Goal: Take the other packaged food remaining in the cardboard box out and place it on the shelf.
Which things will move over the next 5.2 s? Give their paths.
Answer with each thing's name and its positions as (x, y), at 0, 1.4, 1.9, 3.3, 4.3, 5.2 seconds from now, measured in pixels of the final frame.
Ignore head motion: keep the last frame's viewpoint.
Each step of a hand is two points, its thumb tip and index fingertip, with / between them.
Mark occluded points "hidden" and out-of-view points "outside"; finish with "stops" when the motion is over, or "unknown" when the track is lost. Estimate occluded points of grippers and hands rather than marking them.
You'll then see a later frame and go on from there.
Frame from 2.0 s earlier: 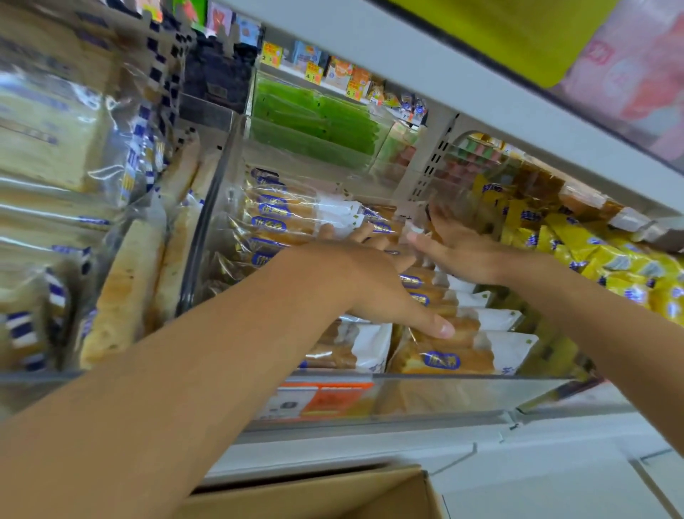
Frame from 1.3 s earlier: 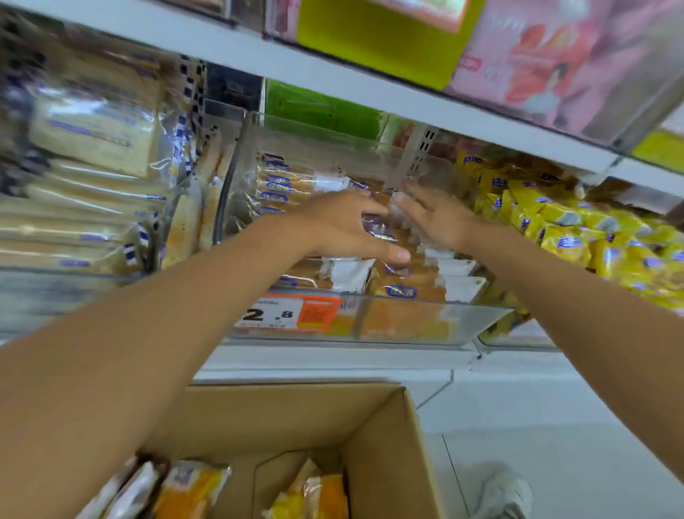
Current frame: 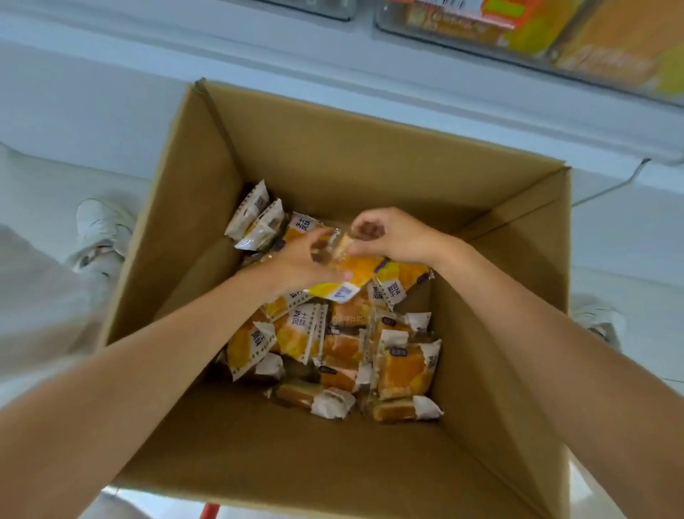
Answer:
orange toast packet: (347, 273) (286, 237) hidden hidden hidden hidden
orange toast packet: (401, 278) (341, 273) (406, 230) outside outside outside
left hand: (351, 275)/(344, 248) (264, 218)/(275, 222) (383, 135)/(414, 196) outside outside outside
right hand: (347, 252)/(349, 238) (346, 268)/(363, 241) (402, 191)/(389, 161) outside outside outside

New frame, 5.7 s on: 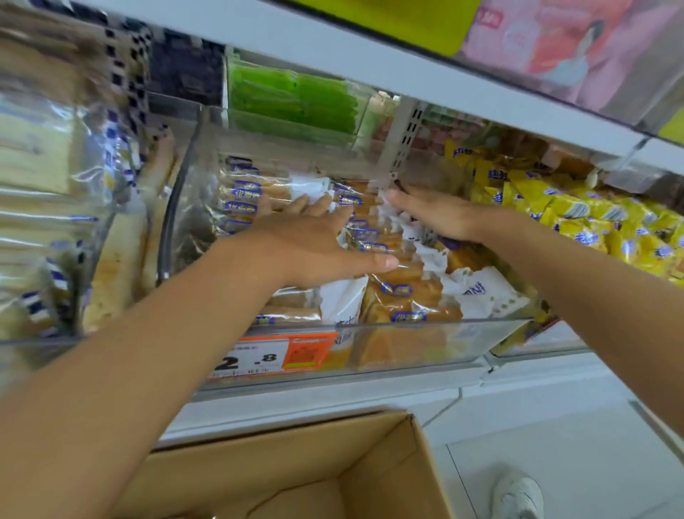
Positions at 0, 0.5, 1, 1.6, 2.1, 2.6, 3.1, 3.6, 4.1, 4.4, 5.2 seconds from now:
orange toast packet: outside outside outside outside outside outside outside outside outside (316, 266) hidden
orange toast packet: outside outside outside outside outside outside outside outside (350, 414) (322, 184) (278, 131)
left hand: (393, 261)/(355, 204) (392, 260)/(353, 206) (321, 297)/(307, 303) outside outside outside outside outside (299, 327)/(210, 380) (304, 158)/(237, 195) (262, 131)/(226, 95)
right hand: (381, 191)/(391, 187) (396, 198)/(402, 184) (383, 300)/(385, 291) outside outside outside outside outside/(284, 481) (344, 352)/(323, 343) (345, 178)/(330, 186) (279, 130)/(294, 124)

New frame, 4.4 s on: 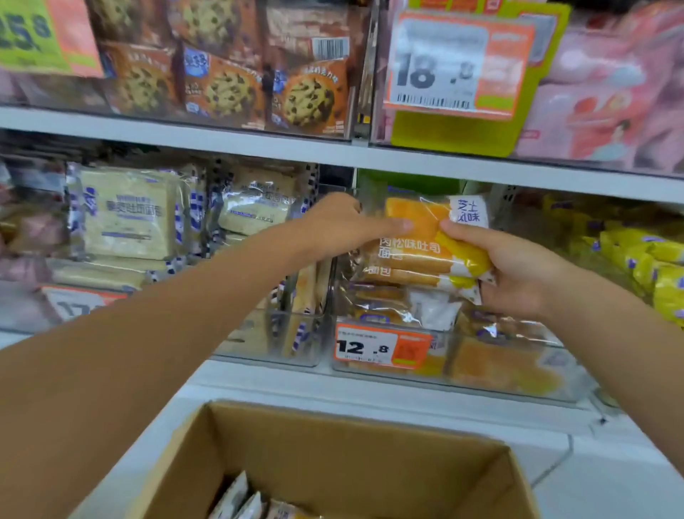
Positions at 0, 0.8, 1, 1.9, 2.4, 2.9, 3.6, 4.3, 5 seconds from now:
orange toast packet: (422, 235) (395, 202) (395, 205) (392, 206) (392, 210) (392, 207) (393, 214) stops
left hand: (412, 221)/(371, 243) (384, 203)/(361, 182) (370, 220)/(361, 184) (365, 199)/(360, 169) (367, 201)/(360, 175) (359, 210)/(352, 165) (343, 303)/(327, 325) outside outside
right hand: (438, 232)/(429, 238) (395, 201)/(406, 196) (393, 219)/(405, 200) (392, 212)/(407, 180) (393, 219)/(412, 180) (386, 224)/(405, 181) (394, 322)/(397, 321) outside outside

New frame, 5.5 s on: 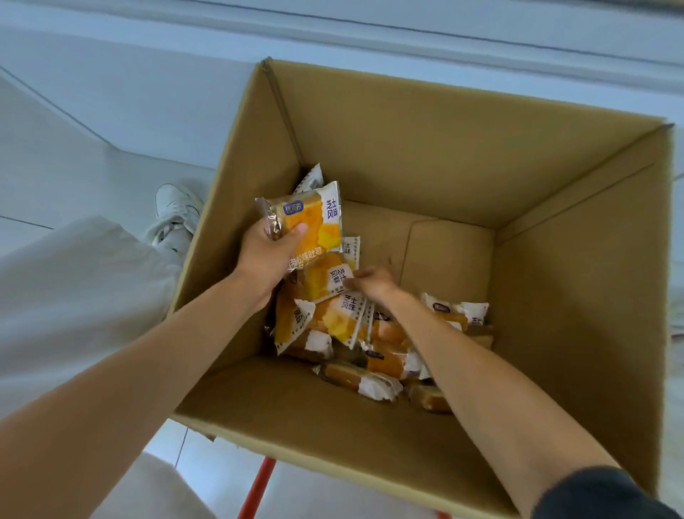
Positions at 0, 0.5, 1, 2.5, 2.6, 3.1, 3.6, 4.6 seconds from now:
orange toast packet: (305, 225) (346, 190) (558, 120) hidden hidden hidden hidden hidden
orange toast packet: (326, 276) (441, 209) outside outside outside hidden hidden hidden
orange toast packet: (348, 251) (348, 251) (348, 251) (348, 251) (348, 251) (348, 251) (348, 251) (331, 229)
left hand: (303, 224)/(302, 214) (363, 163)/(364, 179) outside outside outside outside (319, 214)/(318, 215) (324, 233)/(322, 226)
right hand: (343, 284)/(347, 280) (489, 178)/(478, 170) outside outside outside outside (382, 265)/(398, 252) (365, 304)/(376, 294)

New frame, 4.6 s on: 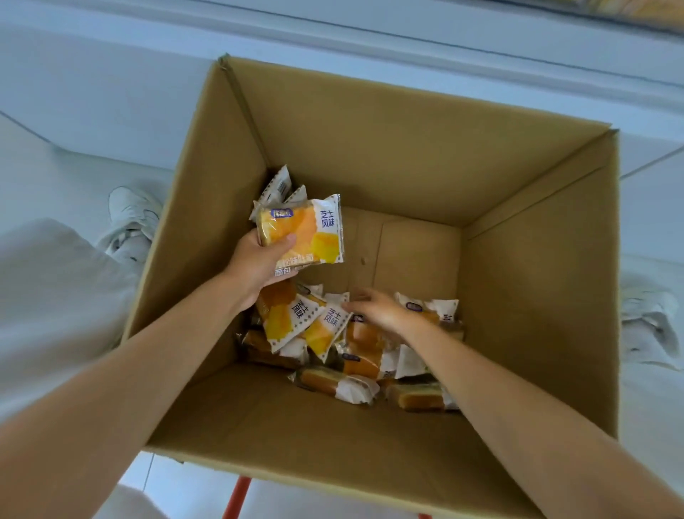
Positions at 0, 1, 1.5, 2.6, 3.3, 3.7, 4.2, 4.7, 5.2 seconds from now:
orange toast packet: (324, 326) (434, 160) outside outside outside stops
orange toast packet: (284, 312) (284, 312) (284, 312) (284, 312) (284, 312) (303, 264) (307, 225) (296, 231) (306, 192)
orange toast packet: hidden (333, 320) (333, 320) (333, 320) (333, 320) (333, 320) (333, 320) (333, 320) (472, 229)
left hand: (294, 237)/(292, 230) (457, 129)/(427, 145) outside outside (299, 212)/(295, 203) (281, 234)/(279, 228) (302, 234)/(293, 224) (294, 238)/(286, 227) (305, 176)/(297, 170)
right hand: (339, 307)/(350, 296) (453, 186)/(469, 122) outside outside (371, 276)/(380, 263) (320, 269)/(320, 265) (369, 272)/(369, 257) (357, 296)/(354, 291) (515, 160)/(542, 149)

